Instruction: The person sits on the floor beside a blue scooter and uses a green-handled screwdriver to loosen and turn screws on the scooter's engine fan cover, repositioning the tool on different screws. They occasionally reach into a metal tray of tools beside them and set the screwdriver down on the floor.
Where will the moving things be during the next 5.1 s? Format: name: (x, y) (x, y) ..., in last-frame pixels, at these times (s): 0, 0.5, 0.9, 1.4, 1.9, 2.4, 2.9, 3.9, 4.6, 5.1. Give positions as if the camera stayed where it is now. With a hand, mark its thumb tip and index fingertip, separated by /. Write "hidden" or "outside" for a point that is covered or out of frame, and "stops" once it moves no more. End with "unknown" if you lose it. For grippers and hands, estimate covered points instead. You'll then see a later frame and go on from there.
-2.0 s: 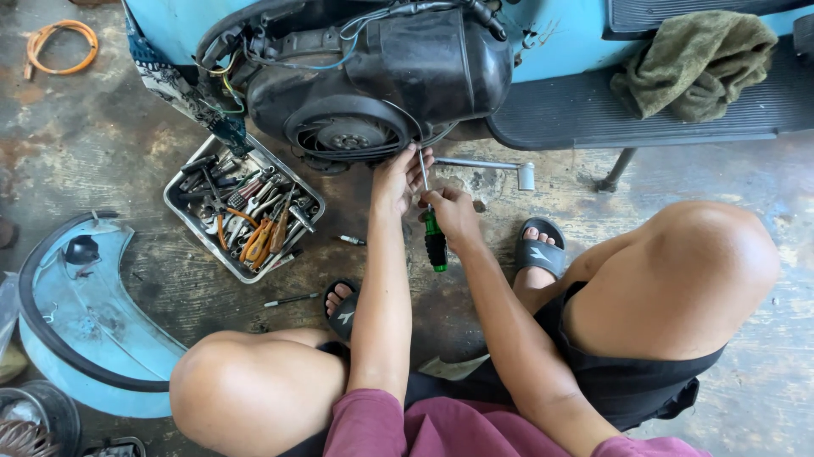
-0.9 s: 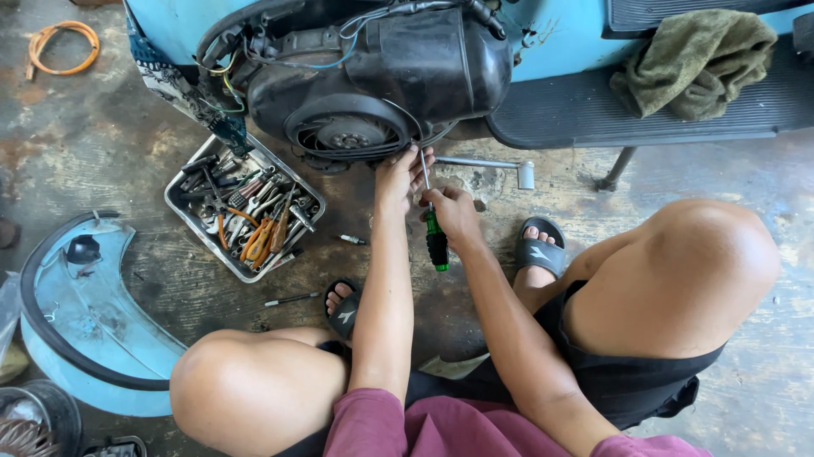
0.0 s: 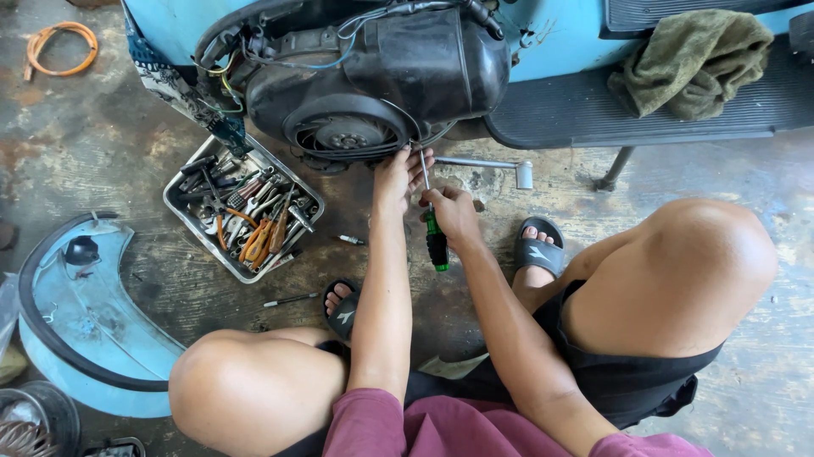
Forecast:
green-handled screwdriver: (432, 222) (432, 222) (433, 224) (424, 261) (412, 262) (432, 265) stops
left hand: (407, 145)/(416, 146) (408, 145)/(415, 146) (410, 152)/(413, 151) (374, 230)/(367, 231) (374, 236)/(367, 235) (370, 232)/(361, 232) (380, 222)/(372, 224) (373, 185)/(372, 182) (370, 182)/(369, 176) (371, 180)/(369, 173)
right hand: (421, 193)/(423, 204) (418, 193)/(420, 205) (424, 199)/(422, 208) (416, 241)/(419, 242) (413, 248)/(420, 249) (488, 159)/(467, 165) (493, 166)/(485, 174) (493, 167)/(478, 173) (488, 169)/(471, 174) (495, 164)/(475, 167)

